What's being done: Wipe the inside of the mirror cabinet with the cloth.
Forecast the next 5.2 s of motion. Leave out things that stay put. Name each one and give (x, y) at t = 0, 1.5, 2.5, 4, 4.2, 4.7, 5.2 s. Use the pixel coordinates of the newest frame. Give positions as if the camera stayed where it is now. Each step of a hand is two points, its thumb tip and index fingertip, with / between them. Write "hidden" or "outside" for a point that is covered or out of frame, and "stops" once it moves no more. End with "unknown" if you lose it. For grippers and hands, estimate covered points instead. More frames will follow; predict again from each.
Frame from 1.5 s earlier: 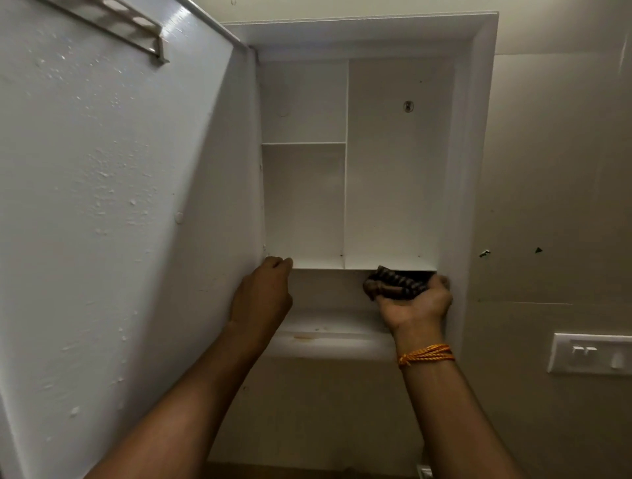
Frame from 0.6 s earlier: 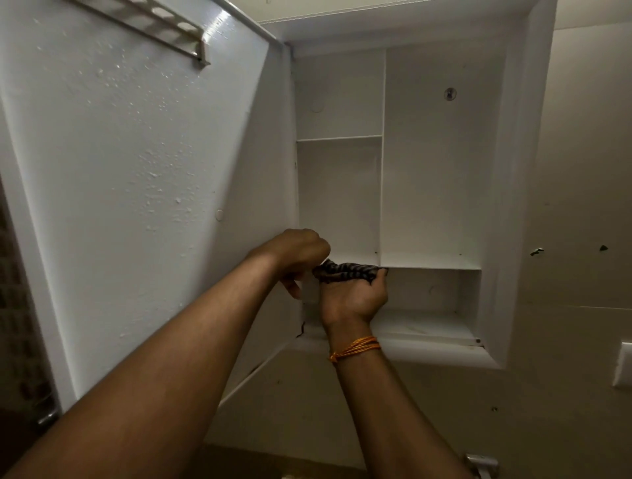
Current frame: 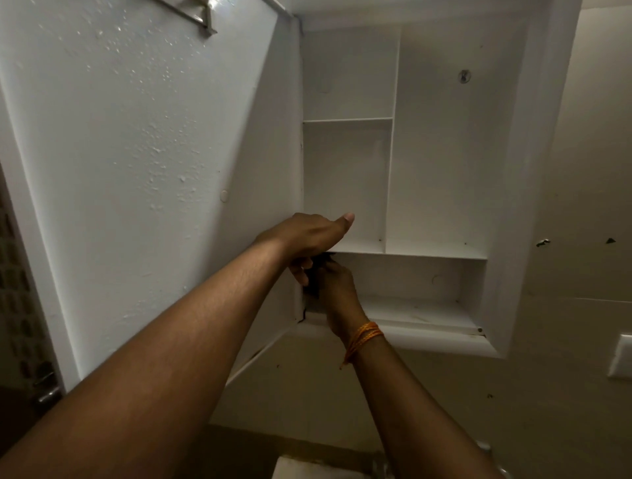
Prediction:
dark checkered cloth: (317, 272) (378, 276) (442, 288) (332, 295) (337, 303) (339, 307) (422, 313)
left hand: (355, 214)/(326, 226) (323, 263)/(327, 255) (316, 263)/(324, 255) (312, 266)/(327, 238) (308, 264)/(327, 237) (312, 268)/(329, 243) (306, 271)/(327, 242)
right hand: (314, 270)/(302, 267) (408, 290)/(388, 284) (432, 310)/(430, 311) (331, 328)/(316, 310) (359, 338)/(336, 321) (320, 326)/(308, 317) (420, 344)/(412, 326)

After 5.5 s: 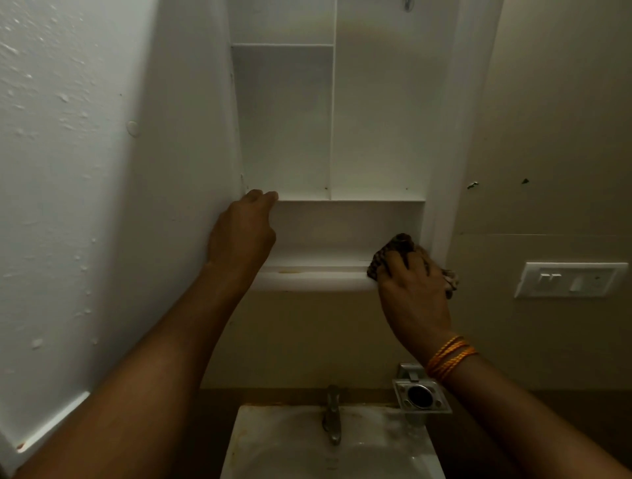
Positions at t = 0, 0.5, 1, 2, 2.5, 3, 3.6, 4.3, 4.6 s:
dark checkered cloth: (405, 261) (370, 270) (270, 273) (338, 283) (267, 287) (309, 285) (269, 293) (411, 293) (371, 276)
left hand: (249, 226)/(270, 194) (250, 226)/(272, 194) (253, 216)/(272, 190) (257, 209)/(273, 188) (254, 208)/(272, 187) (252, 216)/(267, 203) (250, 212)/(265, 199) (262, 231)/(271, 198) (300, 238)/(281, 181)
right hand: (403, 290)/(397, 274) (384, 293)/(376, 274) (284, 289)/(270, 278) (338, 309)/(329, 290) (267, 305)/(249, 282) (317, 299)/(313, 263) (280, 308)/(267, 275) (424, 311)/(418, 277) (384, 262)/(358, 253)

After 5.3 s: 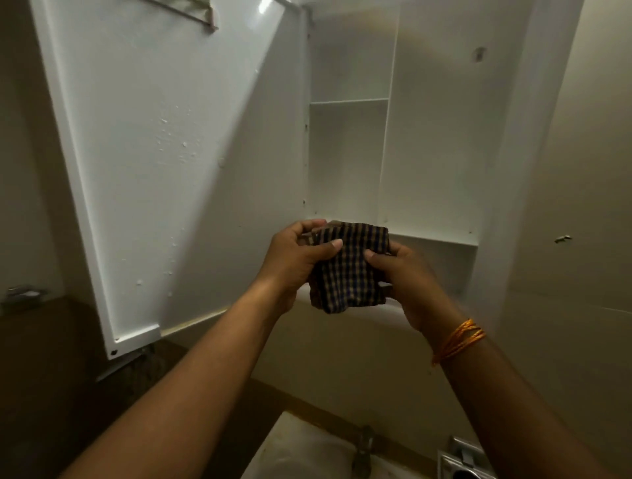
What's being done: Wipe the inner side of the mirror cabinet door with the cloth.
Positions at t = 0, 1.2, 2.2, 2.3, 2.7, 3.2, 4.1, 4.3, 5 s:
dark checkered cloth: (348, 266) (314, 59) outside outside (260, 23) (280, 87) (94, 58) (111, 108) (274, 126)
white mirrored cabinet door: (193, 158) (193, 158) (210, 167) (210, 166) (207, 164) (208, 163) stops
left hand: (337, 242)/(327, 225) (113, 82)/(136, 16) (48, 53)/(25, 9) (51, 55)/(29, 14) (49, 60)/(32, 27) (50, 67)/(16, 15) outside/(56, 51) outside/(63, 74) (59, 123)/(30, 76)
right hand: (365, 255)/(362, 248) (302, 23)/(316, 25) (132, 2)/outside (158, 17)/outside (241, 48)/(241, 2) (235, 86)/(272, 69) (43, 107)/(35, 23) (118, 164)/(75, 110) (253, 155)/(263, 113)

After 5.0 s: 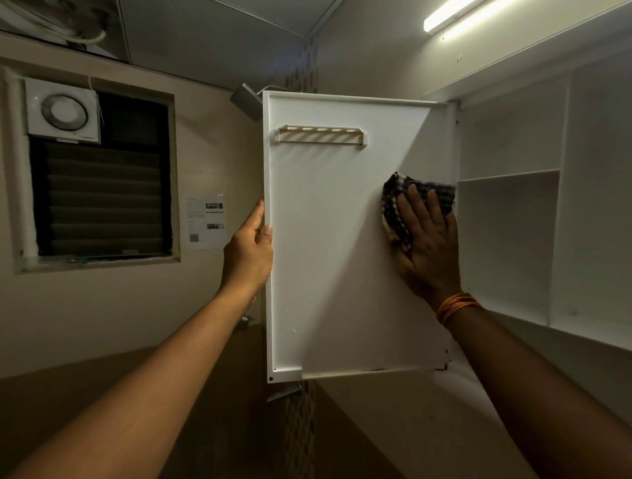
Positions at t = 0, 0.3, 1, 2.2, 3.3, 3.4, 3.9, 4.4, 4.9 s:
dark checkered cloth: (416, 207) (415, 251) (300, 270) (402, 305) (377, 312) (398, 309) (391, 324) (302, 334) (379, 341)
left hand: (266, 224)/(258, 198) (267, 227)/(259, 199) (254, 210)/(268, 207) (270, 256)/(258, 219) (271, 278)/(256, 245) (271, 278)/(256, 245) (271, 280)/(255, 246) (267, 278)/(257, 249) (267, 281)/(257, 252)
right hand: (394, 234)/(406, 197) (373, 246)/(412, 236) (285, 307)/(279, 271) (360, 292)/(404, 288) (380, 339)/(364, 302) (395, 335)/(390, 294) (352, 334)/(392, 309) (275, 369)/(286, 322) (375, 372)/(373, 328)

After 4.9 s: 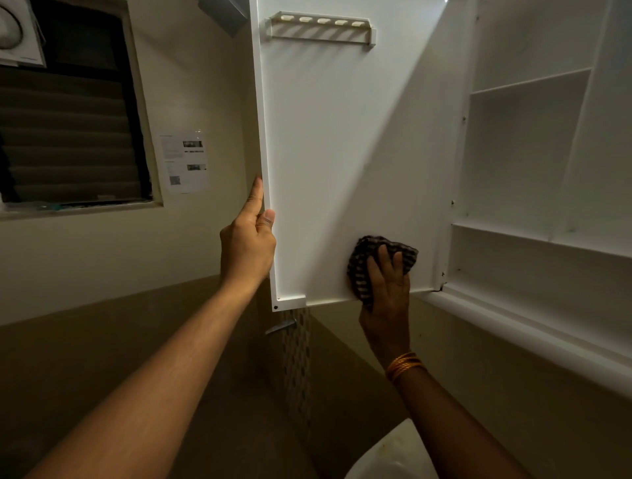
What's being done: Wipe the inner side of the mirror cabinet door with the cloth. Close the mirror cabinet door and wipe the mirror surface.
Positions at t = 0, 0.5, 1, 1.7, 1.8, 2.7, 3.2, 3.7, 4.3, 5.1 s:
dark checkered cloth: (380, 267) (405, 287) (327, 297) (310, 272) (277, 294) (332, 248) (563, 296) outside outside outside
white mirrored cabinet door: (359, 144) (359, 145) (359, 145) (360, 143) (359, 143) (361, 141) (527, 127) outside outside outside
left hand: (266, 209)/(253, 178) (266, 210)/(252, 179) (266, 210)/(253, 179) (267, 209)/(254, 175) (268, 209)/(255, 175) (282, 193)/(280, 198) (492, 199)/(467, 123) outside outside outside
right hand: (376, 295)/(374, 254) (409, 311)/(413, 285) (337, 314)/(336, 293) (294, 298)/(305, 279) (279, 309)/(282, 291) (353, 220)/(335, 216) (553, 269)/(538, 238) outside outside outside

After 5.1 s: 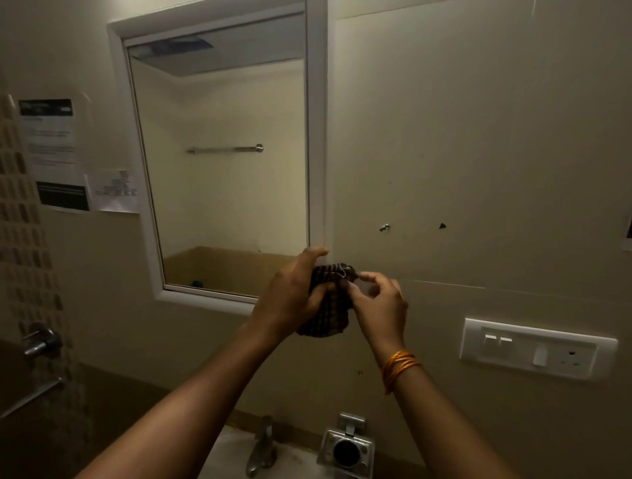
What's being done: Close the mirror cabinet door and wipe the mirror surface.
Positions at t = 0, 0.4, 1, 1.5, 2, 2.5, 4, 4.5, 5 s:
dark checkered cloth: (328, 299) (336, 300) (332, 270) (332, 182) (329, 72) outside (142, 8) (111, 44) (129, 137)
left hand: (330, 283)/(326, 252) (337, 292)/(350, 276) (311, 260)/(342, 234) (328, 205)/(358, 183) (345, 89)/(355, 67) outside outside (123, 56)/(105, 43) (139, 148)/(121, 139)
right hand: (350, 282)/(360, 282) (325, 316)/(334, 288) (320, 277)/(339, 242) (318, 213)/(332, 179) (326, 115)/(340, 83) (331, 4)/outside (253, 106)/(247, 79) (251, 117)/(248, 86) (255, 145)/(258, 132)

